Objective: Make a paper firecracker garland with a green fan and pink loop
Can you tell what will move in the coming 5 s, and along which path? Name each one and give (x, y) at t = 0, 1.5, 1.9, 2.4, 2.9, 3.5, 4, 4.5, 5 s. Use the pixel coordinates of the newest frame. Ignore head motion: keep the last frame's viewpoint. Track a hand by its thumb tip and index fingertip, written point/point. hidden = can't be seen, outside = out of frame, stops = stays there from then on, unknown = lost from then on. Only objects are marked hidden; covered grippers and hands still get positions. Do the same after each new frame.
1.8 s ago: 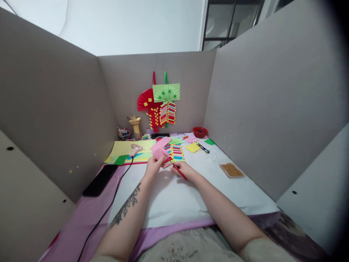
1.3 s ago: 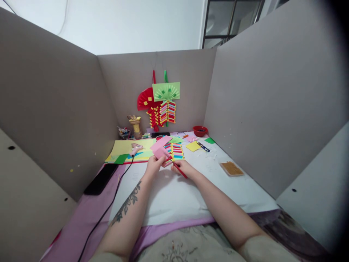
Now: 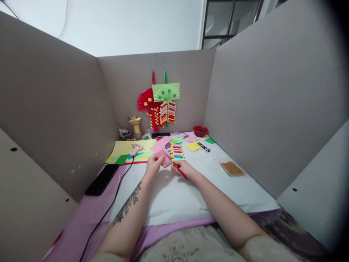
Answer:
small pink paper piece: (163, 156) (156, 153) (159, 153) (160, 153) (159, 152) (160, 153) (161, 154) (163, 156) (165, 157)

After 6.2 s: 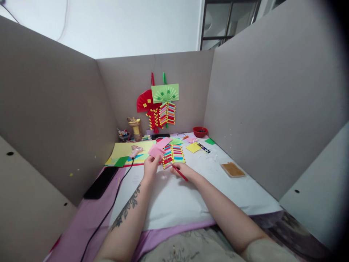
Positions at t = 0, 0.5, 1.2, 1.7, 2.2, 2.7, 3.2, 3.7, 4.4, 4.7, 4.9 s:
small pink paper piece: (156, 154) (158, 154) (159, 154) (159, 155) (160, 155) (160, 155) (161, 155) (162, 155) (165, 157) stops
left hand: (160, 155)/(160, 157) (162, 157)/(163, 158) (163, 157)/(163, 158) (163, 157)/(163, 158) (162, 157)/(163, 159) (163, 157)/(163, 159) (163, 158)/(164, 160) (165, 159)/(166, 160) (167, 161)/(168, 163) stops

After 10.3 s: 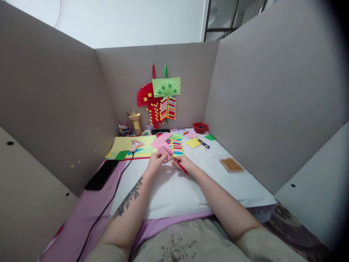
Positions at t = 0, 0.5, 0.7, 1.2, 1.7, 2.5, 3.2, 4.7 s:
small pink paper piece: (165, 151) (155, 147) (156, 147) (159, 148) (159, 148) (159, 147) (161, 149) (164, 150)
left hand: (167, 155)/(168, 157) (160, 149)/(160, 152) (160, 149)/(160, 152) (163, 150)/(163, 152) (162, 150)/(163, 152) (162, 150)/(163, 152) (163, 151)/(162, 155) (166, 153)/(166, 155)

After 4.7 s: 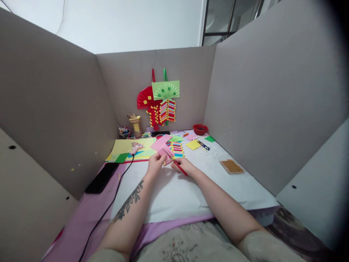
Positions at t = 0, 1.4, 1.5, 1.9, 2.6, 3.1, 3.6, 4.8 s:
small pink paper piece: (165, 152) (158, 149) (158, 149) (160, 149) (160, 149) (160, 149) (160, 149) (161, 151)
left hand: (166, 155)/(167, 157) (160, 151)/(160, 153) (160, 151)/(161, 153) (161, 152)/(162, 155) (161, 151)/(162, 154) (162, 151)/(162, 154) (162, 152)/(162, 154) (163, 154)/(164, 156)

